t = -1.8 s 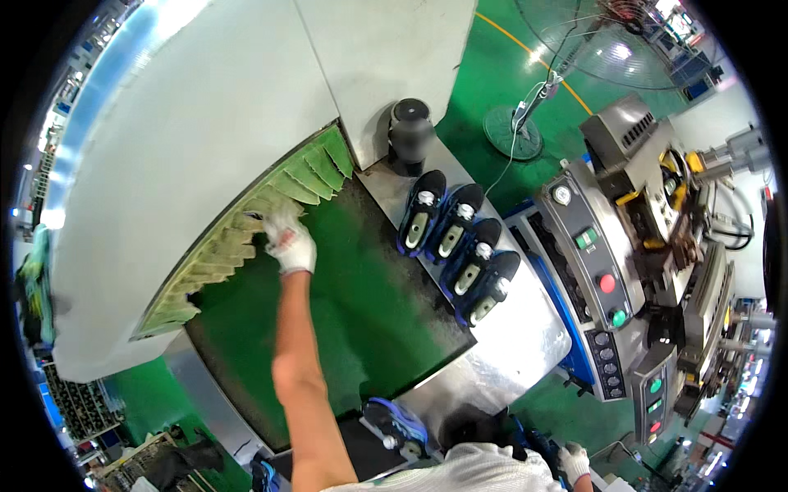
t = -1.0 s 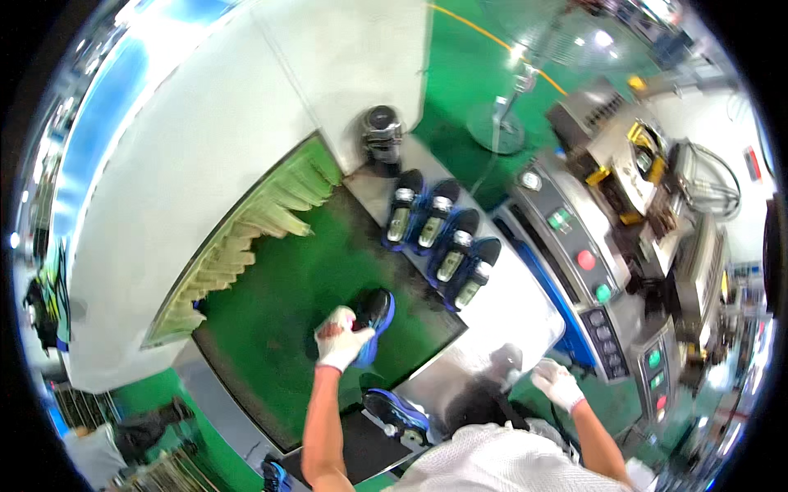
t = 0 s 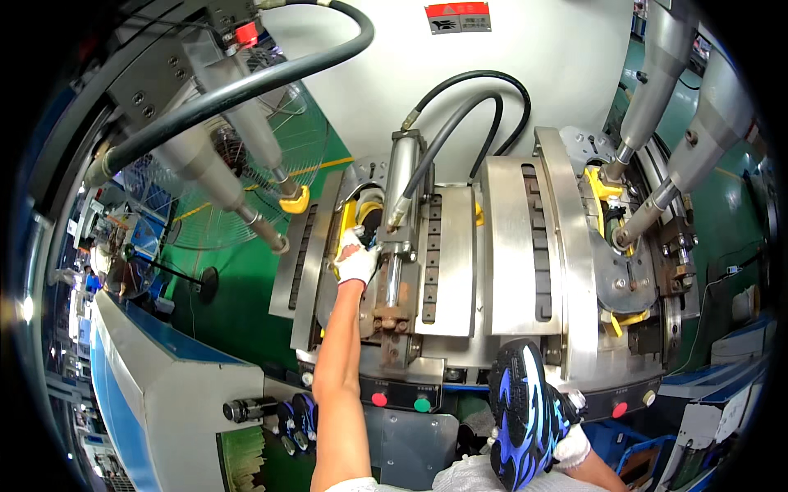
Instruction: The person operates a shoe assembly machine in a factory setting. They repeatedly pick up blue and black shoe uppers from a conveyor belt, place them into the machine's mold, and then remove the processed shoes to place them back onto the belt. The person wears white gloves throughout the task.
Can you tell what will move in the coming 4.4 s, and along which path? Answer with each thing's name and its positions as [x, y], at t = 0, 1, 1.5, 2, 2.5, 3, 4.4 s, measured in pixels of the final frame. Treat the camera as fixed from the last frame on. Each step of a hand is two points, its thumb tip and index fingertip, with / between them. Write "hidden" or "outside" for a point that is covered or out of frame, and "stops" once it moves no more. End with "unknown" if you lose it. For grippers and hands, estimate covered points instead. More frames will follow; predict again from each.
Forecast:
black and blue shoe: [524, 412] [404, 213] [357, 252] [348, 271] hidden hidden hidden
black and blue shoe: [364, 224] outside outside outside stops
black and blue shoe: hidden hidden outside outside outside outside [673, 411]
black and blue shoe: [617, 228] hidden hidden hidden hidden hidden [575, 243]
left hand: [376, 243]/[354, 229] outside outside outside outside outside [576, 245]/[556, 229]
right hand: [551, 449]/[514, 394] [399, 199]/[404, 200] [344, 246]/[342, 216] [449, 383]/[428, 349] [493, 435]/[499, 404] outside/[433, 472] [655, 440]/[648, 415]

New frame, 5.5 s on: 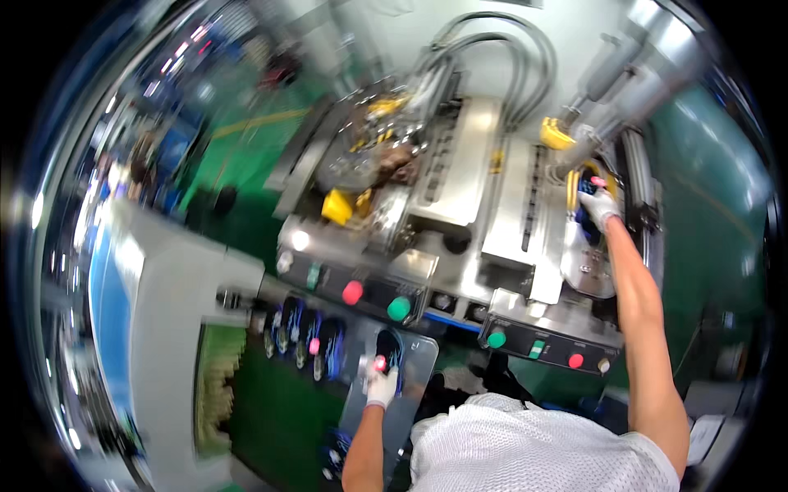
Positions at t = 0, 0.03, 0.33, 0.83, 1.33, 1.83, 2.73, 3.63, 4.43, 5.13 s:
black and blue shoe: [589, 203] [605, 199] [620, 192] stops
black and blue shoe: [388, 357] [393, 347] [400, 350] [412, 349] [440, 375] outside outside hidden hidden hidden
black and blue shoe: [327, 348] [327, 348] [327, 348] [343, 339] [414, 370] [620, 475] hidden hidden hidden hidden
black and blue shoe: hidden hidden hidden hidden hidden hidden hidden hidden [284, 390] [318, 400]
left hand: [403, 366]/[386, 360] [405, 362]/[388, 360] [421, 362]/[397, 347] [360, 349]/[348, 338] [414, 385]/[403, 375] [608, 468]/[614, 457] [468, 396]/[463, 387] [229, 358]/[226, 359] [300, 399]/[290, 398] [284, 399]/[297, 350]
right hand: [592, 190]/[595, 198] [594, 192]/[596, 201] [502, 330]/[520, 294] [405, 367]/[431, 355] [440, 385]/[450, 382] outside [563, 433]/[575, 412] [304, 343]/[296, 326] [305, 346]/[294, 328] [358, 411]/[350, 377]

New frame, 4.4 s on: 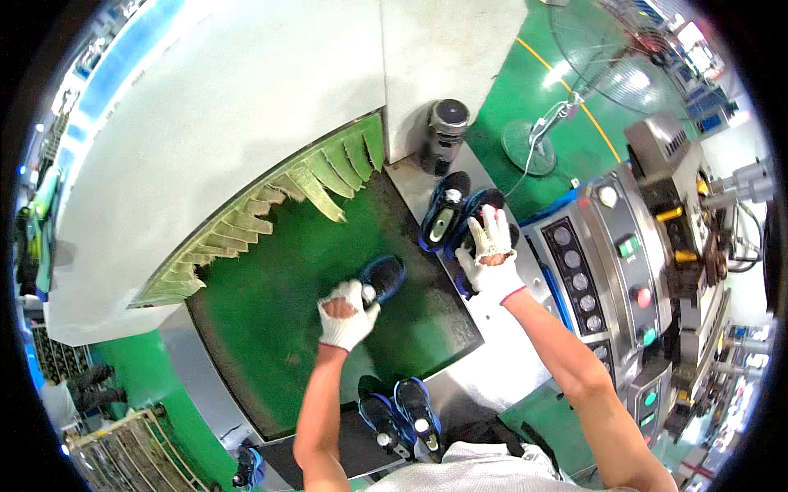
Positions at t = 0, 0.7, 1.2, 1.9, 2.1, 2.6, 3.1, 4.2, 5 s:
black and blue shoe: hidden [738, 258] [675, 200] [694, 231] [605, 291] [462, 388] [437, 397] [443, 406] [443, 406]
black and blue shoe: [373, 284] [655, 397] [688, 379] [709, 258] [661, 200] [651, 188] [680, 207] hidden hidden
left hand: [375, 305]/[359, 296] [660, 391]/[632, 316] [657, 207]/[654, 177] [664, 236]/[663, 198] [568, 307]/[558, 283] [472, 395]/[442, 395] [462, 403]/[423, 398] [255, 206]/[249, 202] [243, 199]/[245, 193]
right hand: [464, 252]/[474, 221] [626, 412]/[610, 366] [668, 397]/[666, 391] [710, 268]/[703, 260] [665, 192]/[670, 190] [639, 192]/[640, 189] [597, 319]/[620, 275] [334, 339]/[325, 315] [330, 339]/[322, 315]

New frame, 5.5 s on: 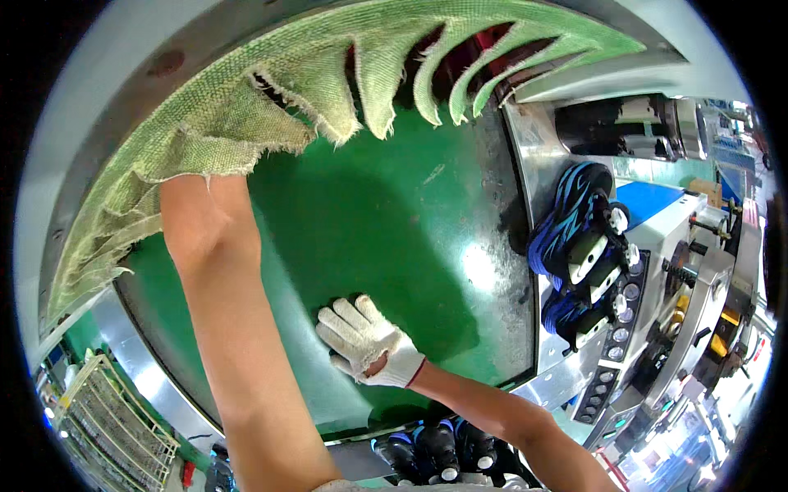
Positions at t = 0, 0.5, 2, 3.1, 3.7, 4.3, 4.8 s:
black and blue shoe: [475, 446] [475, 446] hidden hidden [498, 450] [497, 420] outside
black and blue shoe: hidden hidden [674, 400] [541, 431] [523, 423] [531, 413] outside
black and blue shoe: hidden [404, 211] [629, 479] [664, 365] [678, 408] hidden hidden
left hand: [205, 104]/[194, 88] [355, 252]/[337, 210] [670, 405]/[680, 385] [541, 435]/[526, 424] [495, 457]/[474, 449] [487, 426]/[458, 410] outside/[579, 481]
right hand: [335, 365]/[321, 331] [388, 403]/[380, 366] [623, 487]/[625, 471] [669, 364]/[663, 365] [602, 401]/[630, 388] [525, 426]/[526, 398] outside/[536, 491]

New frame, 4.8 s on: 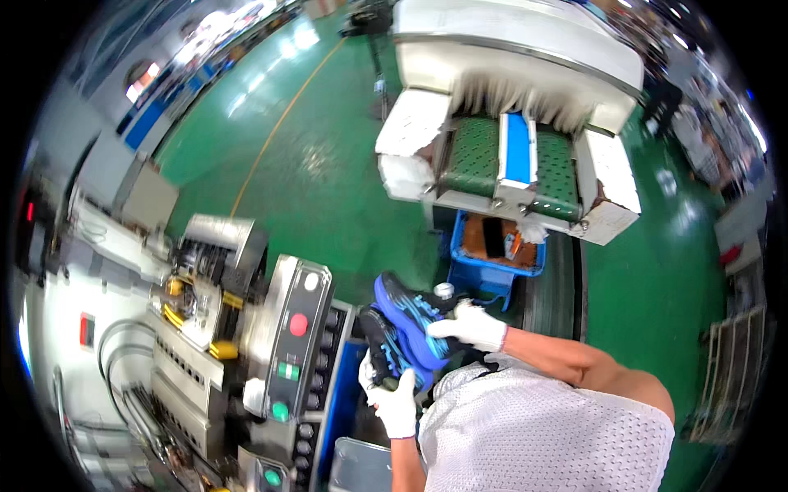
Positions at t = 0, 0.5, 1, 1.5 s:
black and blue shoe: [389, 352] [489, 112] [486, 100] hidden
black and blue shoe: [416, 320] [565, 152] [553, 124] [553, 124]
left hand: [410, 372]/[372, 354] [492, 127]/[469, 106] [417, 249]/[413, 244] [365, 404]/[373, 398]
right hand: [430, 332]/[438, 317] [556, 150]/[581, 149] [441, 228]/[425, 230] [355, 392]/[359, 400]

